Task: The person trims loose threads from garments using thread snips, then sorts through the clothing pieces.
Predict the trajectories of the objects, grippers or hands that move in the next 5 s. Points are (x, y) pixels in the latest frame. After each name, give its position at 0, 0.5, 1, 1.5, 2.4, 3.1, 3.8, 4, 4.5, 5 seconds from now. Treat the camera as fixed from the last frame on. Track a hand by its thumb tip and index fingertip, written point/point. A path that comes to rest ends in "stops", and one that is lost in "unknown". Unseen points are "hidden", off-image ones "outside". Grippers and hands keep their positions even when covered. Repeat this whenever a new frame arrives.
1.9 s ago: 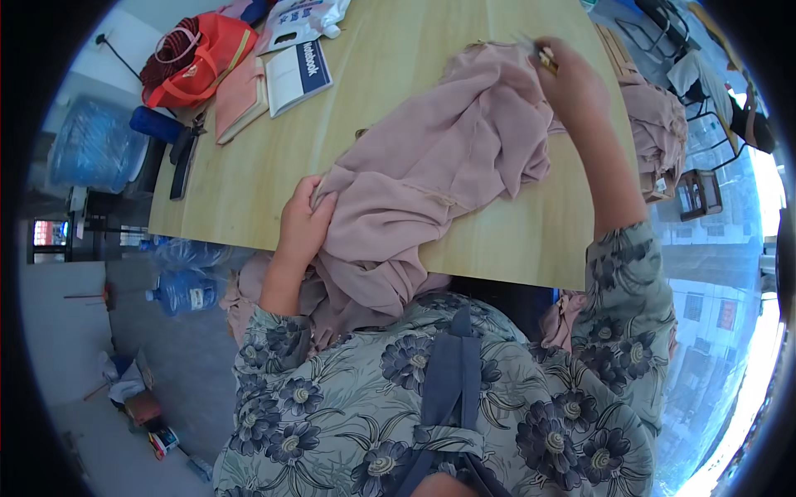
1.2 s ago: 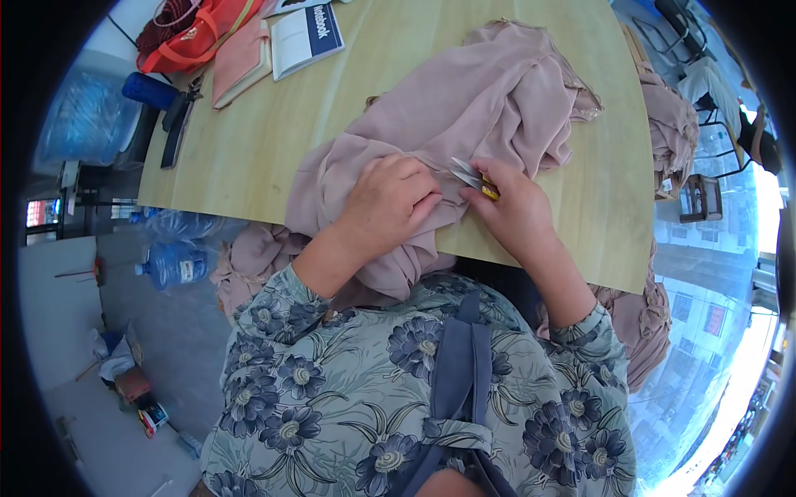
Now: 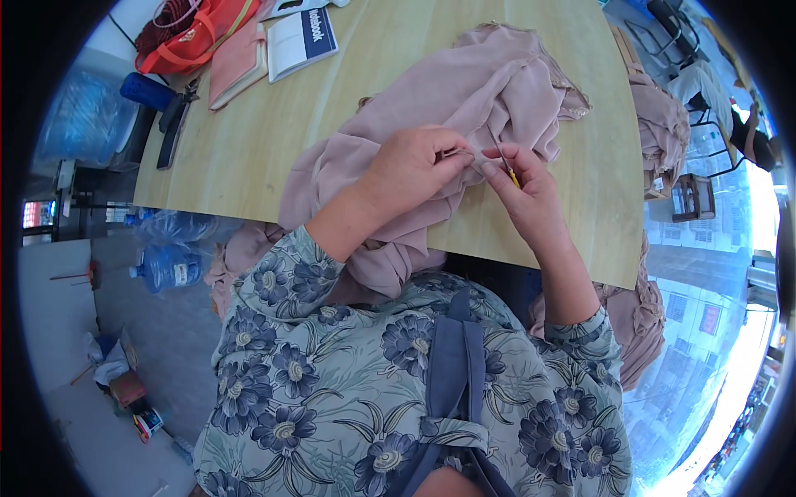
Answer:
yellow-handled thread snips: (507, 166) (499, 166) (490, 163) (494, 163) (490, 162) (492, 173) (470, 166) (477, 161) (486, 158) (501, 179)
left hand: (466, 161)/(465, 158) (458, 143)/(460, 141) (459, 142)/(459, 142) (454, 128)/(455, 130) (468, 172)/(467, 167) (419, 164)/(424, 146) (437, 161)/(437, 153) (433, 164)/(432, 155) (452, 179)/(453, 158) (446, 167)/(445, 160)
right hand: (486, 166)/(488, 158) (492, 175)/(498, 151) (482, 167)/(484, 155) (486, 172)/(492, 156) (486, 172)/(487, 156) (482, 184)/(490, 159) (448, 172)/(460, 158) (456, 168)/(462, 168) (463, 167)/(466, 170) (483, 188)/(495, 163)

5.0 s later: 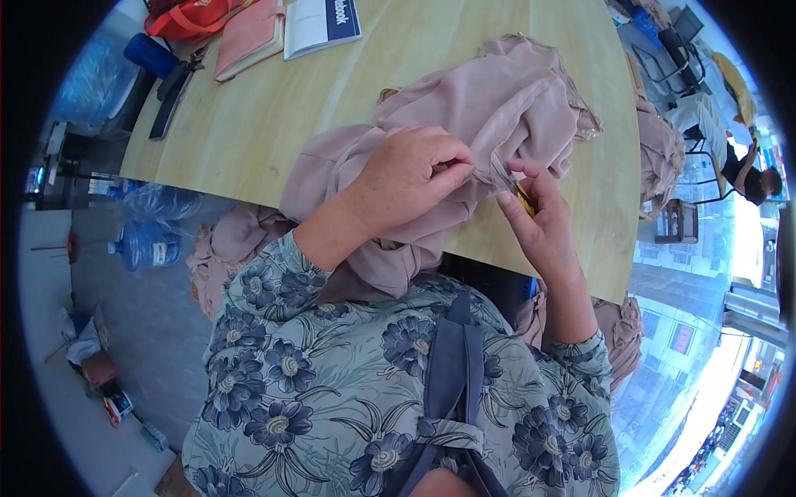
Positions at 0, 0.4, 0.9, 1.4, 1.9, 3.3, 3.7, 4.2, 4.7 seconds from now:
dusty pink garment: (429, 155) (433, 156) (430, 156) (430, 157) (428, 155) (449, 142) stops
yellow-handled thread snips: (515, 189) (507, 195) (508, 188) (498, 181) (523, 188) (554, 126) (543, 122) (523, 151) (510, 149)
left hand: (466, 171)/(464, 164) (469, 166)/(466, 160) (462, 160)/(462, 156) (466, 161)/(469, 156) (451, 297)/(467, 286) (400, 84)/(445, 95) (421, 95)/(451, 106) (429, 105)/(456, 110) (434, 116)/(460, 122)
right hand: (498, 195)/(510, 173) (499, 205)/(505, 184) (498, 196)/(506, 172) (489, 190)/(493, 170) (514, 197)/(521, 176) (535, 128)/(525, 127) (523, 121)/(517, 122) (506, 158)/(521, 127) (501, 155)/(506, 134)

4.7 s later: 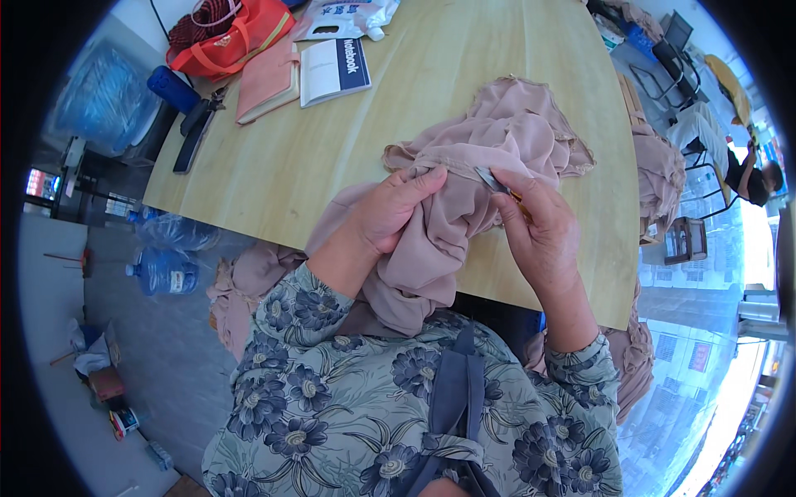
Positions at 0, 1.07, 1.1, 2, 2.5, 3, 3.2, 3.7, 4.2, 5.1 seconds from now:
yellow-handled thread snips: (506, 193) (507, 197) (507, 198) (519, 198) (566, 177) (528, 185) (531, 184) (531, 185) (539, 182) (539, 182)
left hand: (437, 165)/(461, 169) (446, 178)/(465, 180) (446, 178)/(465, 180) (405, 138)/(444, 144) (396, 126)/(419, 127) (469, 213)/(471, 197) (472, 208)/(470, 197) (483, 211)/(483, 193) (458, 187)/(458, 177) (471, 196)/(474, 182)
right hand: (498, 198)/(502, 178) (502, 206)/(504, 184) (502, 205)/(504, 184) (497, 196)/(511, 174) (553, 175)/(540, 168) (511, 177)/(501, 183) (515, 180)/(504, 185) (518, 182)/(506, 180) (522, 179)/(513, 182) (523, 180)/(517, 183)

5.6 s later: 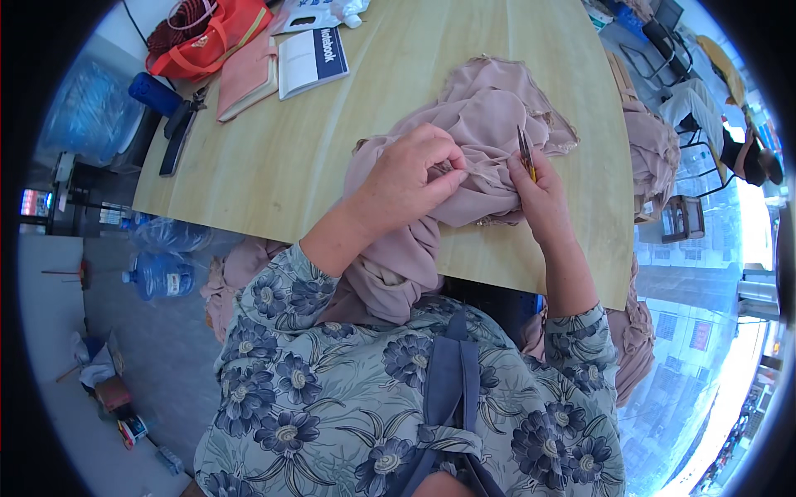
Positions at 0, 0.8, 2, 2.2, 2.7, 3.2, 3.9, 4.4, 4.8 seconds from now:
yellow-handled thread snips: (526, 159) (519, 179) (509, 187) (512, 188) (507, 182) (506, 182) (500, 178) (497, 179) (529, 182)
left hand: (456, 175)/(455, 166) (466, 162)/(464, 156) (468, 181)/(464, 176) (461, 174)/(459, 167) (470, 155)/(474, 157) (472, 156)/(476, 158) (464, 147)/(471, 150) (464, 148)/(469, 153) (464, 267)/(470, 258)
right hand: (510, 159)/(506, 163) (509, 191)/(511, 161) (503, 192)/(503, 174) (505, 191)/(505, 173) (501, 192)/(504, 167) (499, 188)/(502, 168) (493, 185)/(503, 166) (493, 186)/(497, 170) (517, 189)/(526, 167)

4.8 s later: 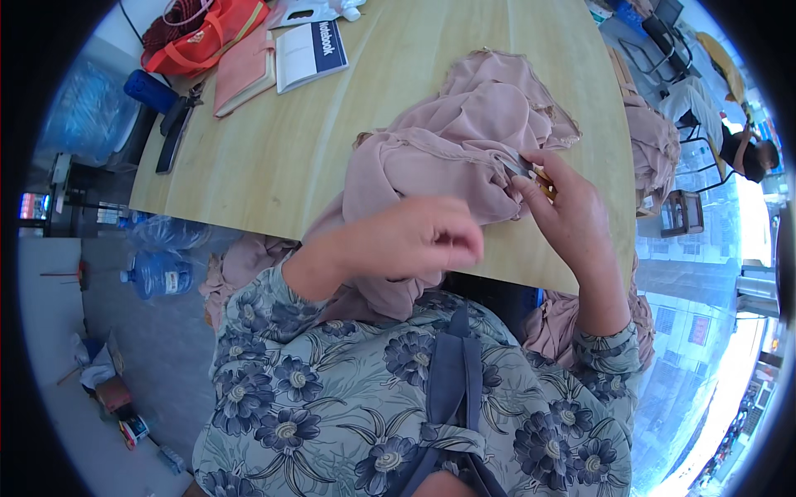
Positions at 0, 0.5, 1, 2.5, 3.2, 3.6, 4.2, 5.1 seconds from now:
yellow-handled thread snips: (532, 175) (519, 177) (502, 172) (526, 181) (506, 173) (522, 177) (515, 189) (506, 184)
left hand: (468, 262)/(473, 252) (457, 165)/(461, 148) (465, 174)/(462, 164) (448, 151)/(455, 142) (448, 167)/(453, 162) (457, 165)/(445, 160) (453, 163)/(459, 135) (461, 169)/(470, 136)
right hand: (520, 182)/(529, 160) (498, 182)/(506, 155) (482, 173)/(485, 151) (503, 173)/(512, 154) (483, 167)/(489, 162) (495, 184)/(494, 182) (503, 200)/(510, 165) (503, 193)/(506, 168)

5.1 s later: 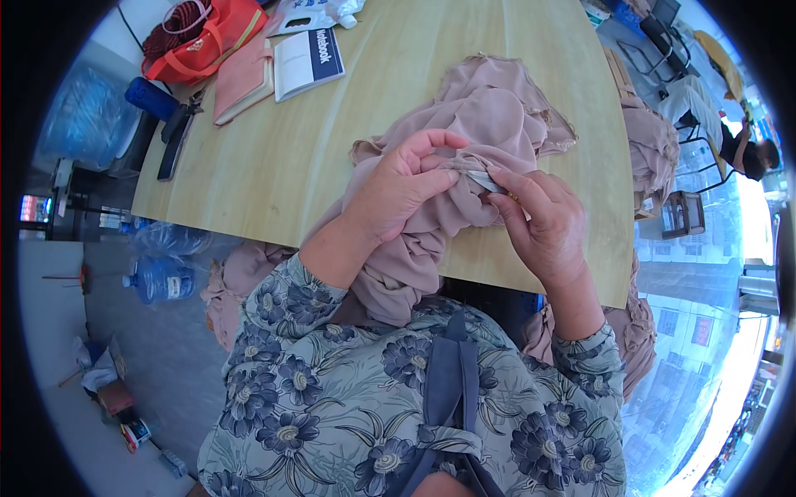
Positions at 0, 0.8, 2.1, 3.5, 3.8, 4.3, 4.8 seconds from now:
dusty pink garment: (440, 181) (440, 182) (445, 175) (459, 185) (454, 183) (455, 165) (360, 160)
yellow-handled thread snips: (500, 190) (496, 191) (502, 210) (552, 185) (525, 186) (397, 266) (435, 335)
left hand: (455, 176)/(464, 143) (458, 177)/(469, 146) (408, 149)/(420, 133) (474, 193)/(488, 183) (469, 93)/(465, 80) (486, 134)/(478, 116) (180, 77)/(207, 48)
right hand: (497, 199)/(500, 174) (501, 201)/(498, 177) (488, 215)/(495, 192) (539, 183)/(546, 174) (512, 184)/(518, 179) (407, 272)/(392, 244) (439, 345)/(415, 328)

